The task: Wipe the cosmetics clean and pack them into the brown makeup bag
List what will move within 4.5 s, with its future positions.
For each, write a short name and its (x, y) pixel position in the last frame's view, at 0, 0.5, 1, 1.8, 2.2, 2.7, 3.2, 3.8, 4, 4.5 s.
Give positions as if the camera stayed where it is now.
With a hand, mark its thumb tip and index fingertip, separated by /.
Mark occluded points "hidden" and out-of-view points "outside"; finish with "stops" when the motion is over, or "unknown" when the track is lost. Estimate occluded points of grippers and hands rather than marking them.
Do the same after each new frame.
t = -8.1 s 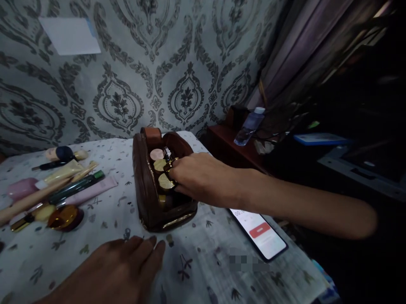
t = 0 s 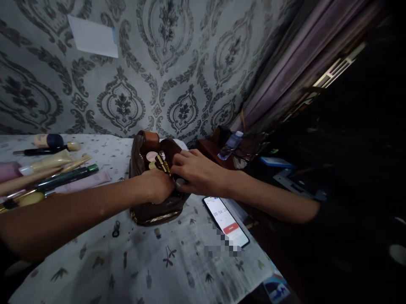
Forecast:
right hand: (180, 185)/(173, 173) (179, 187)/(186, 159) (179, 186)/(185, 159) (179, 197)/(184, 159) (175, 192)/(189, 156) (160, 164)/(158, 159) (156, 170)/(154, 162) (163, 173)/(155, 162) (168, 178)/(160, 168) (170, 181)/(169, 175)

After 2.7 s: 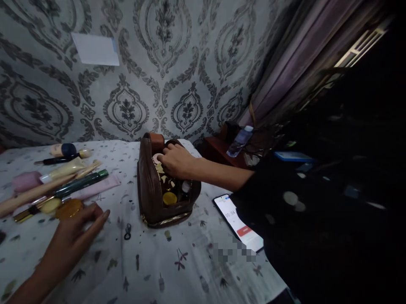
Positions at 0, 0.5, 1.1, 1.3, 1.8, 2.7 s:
left hand: (108, 214)/(98, 227) (113, 228)/(107, 239) (115, 230)/(107, 241) (115, 231)/(107, 243) (114, 232)/(107, 243) (110, 237)/(102, 246)
right hand: (165, 166)/(163, 162) (162, 172)/(160, 165) (168, 175)/(160, 164) (174, 180)/(166, 170) (176, 183)/(174, 178) (185, 227)/(176, 225)

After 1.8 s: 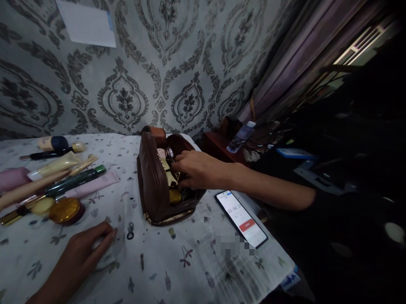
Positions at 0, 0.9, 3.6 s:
right hand: (182, 181)/(180, 175) (195, 228)/(186, 225) unknown

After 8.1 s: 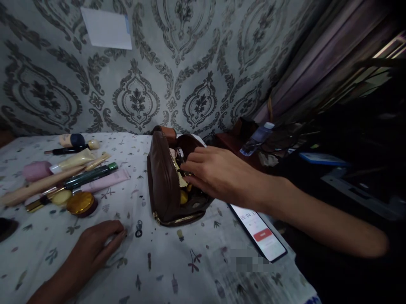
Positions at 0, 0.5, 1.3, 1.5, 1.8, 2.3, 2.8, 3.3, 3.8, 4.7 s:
amber jar with gold lid: (82, 203) (82, 203) (82, 203) (82, 203) (82, 203) (83, 202) (81, 218) (73, 226) (78, 210) (79, 204)
green jar with dark lid: (6, 228) (6, 228) (6, 228) (6, 228) (6, 228) (6, 228) (6, 228) (6, 228) (20, 233) (45, 243)
white wipe: (113, 250) (111, 254) (109, 261) (95, 254) (85, 242) (49, 219) (48, 226) (47, 234) (32, 243) outside
left hand: (126, 231)/(123, 240) (128, 233)/(124, 238) (111, 255)/(122, 240) (96, 259)/(107, 236) (89, 246)/(98, 223) (53, 216)/(59, 205) (67, 227)/(80, 219) (51, 217)/(66, 211) outside/(3, 200) (19, 256)/(27, 233)
right hand: (184, 181)/(192, 181) (210, 235)/(194, 225) (155, 259)/(140, 242) (99, 263)/(99, 236) (68, 242)/(87, 223) (76, 213)/(82, 195) (75, 228)/(76, 217) (61, 243)/(68, 221) (68, 225)/(75, 202) (49, 260)/(45, 229)

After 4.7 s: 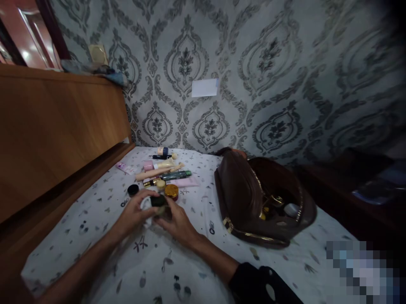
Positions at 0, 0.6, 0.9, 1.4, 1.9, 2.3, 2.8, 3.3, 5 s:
green jar with dark lid: (160, 206) (178, 218) (188, 224) (189, 219) (190, 218) (189, 213) (186, 211) (177, 222) (180, 218)
white wipe: (147, 205) (193, 225) (186, 220) (181, 215) (181, 212) (182, 213) (177, 217) (167, 221) (166, 222)
left hand: (155, 205)/(156, 196) (191, 222)/(196, 213) (185, 214)/(187, 214) (181, 212)/(179, 216) (180, 210)/(181, 213) (182, 211)/(187, 202) (182, 204)/(186, 209) (181, 204)/(175, 214) (179, 210)/(181, 220)
right hand: (160, 218)/(160, 198) (179, 228)/(177, 213) (177, 233)/(189, 195) (182, 226)/(184, 202) (183, 224)/(182, 206) (184, 217)/(188, 207) (184, 220)/(188, 205) (178, 231)/(178, 211) (176, 227)/(183, 210)

